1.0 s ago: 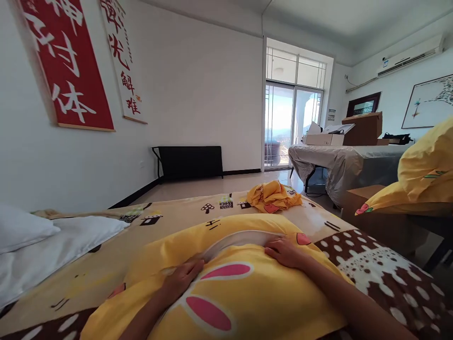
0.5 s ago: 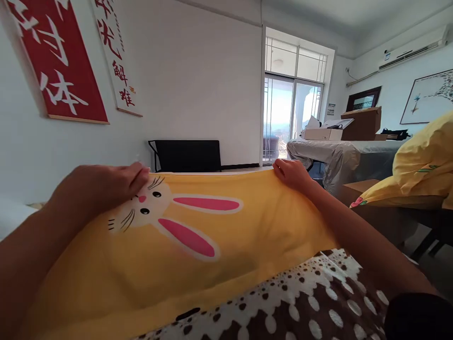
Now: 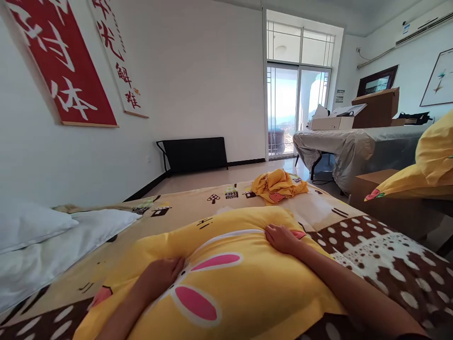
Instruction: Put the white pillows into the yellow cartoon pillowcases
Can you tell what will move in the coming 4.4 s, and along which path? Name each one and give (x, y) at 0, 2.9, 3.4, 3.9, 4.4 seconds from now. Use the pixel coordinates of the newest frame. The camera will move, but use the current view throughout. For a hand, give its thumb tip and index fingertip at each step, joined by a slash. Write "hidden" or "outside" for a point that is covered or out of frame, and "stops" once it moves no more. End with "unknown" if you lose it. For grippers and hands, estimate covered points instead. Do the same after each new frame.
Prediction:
yellow cartoon rabbit pillowcase: (223, 269) (221, 223) stops
white pillow: hidden (239, 234) (238, 243) (232, 245) (239, 239)
left hand: (181, 257)/(173, 274) (276, 213)/(280, 218) (273, 225)/(279, 217) (271, 211)/(271, 213) (290, 225)/(296, 223)
right hand: (265, 231)/(267, 235) (283, 205)/(275, 201) (279, 207)/(270, 204) (280, 204)/(269, 201) (283, 202)/(274, 198)

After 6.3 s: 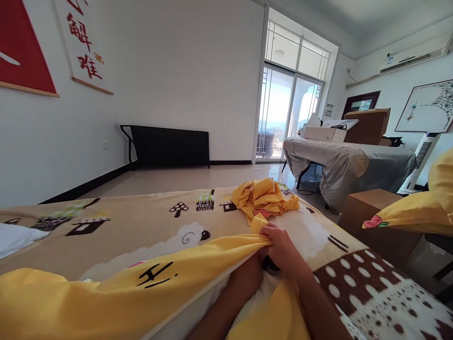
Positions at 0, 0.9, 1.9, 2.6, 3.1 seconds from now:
left hand: (262, 253)/(266, 244) (266, 256)/(273, 243) (269, 264)/(272, 265) (268, 253)/(272, 244) (263, 249)/(262, 240)
right hand: (268, 250)/(260, 247) (269, 244)/(261, 244) (267, 240)/(258, 242) (269, 243)/(262, 245) (266, 244)/(265, 247)

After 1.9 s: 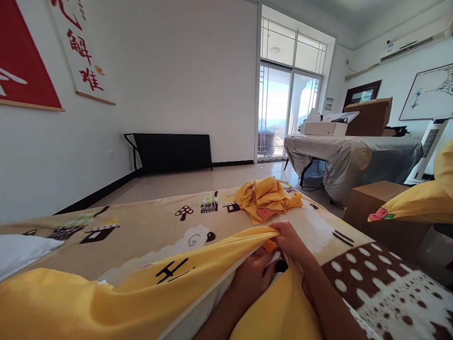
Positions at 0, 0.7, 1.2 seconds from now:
left hand: (272, 261)/(276, 263) (271, 251)/(275, 242) (266, 247)/(266, 238)

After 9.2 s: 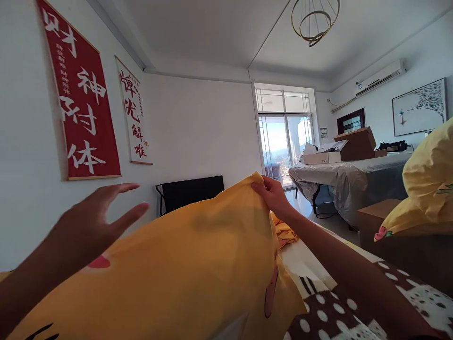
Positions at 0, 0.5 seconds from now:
yellow cartoon rabbit pillowcase: (191, 269) (216, 275)
left hand: (156, 198)/(146, 183) (254, 189)/(243, 200)
right hand: (253, 184)/(253, 188) (272, 250)/(267, 235)

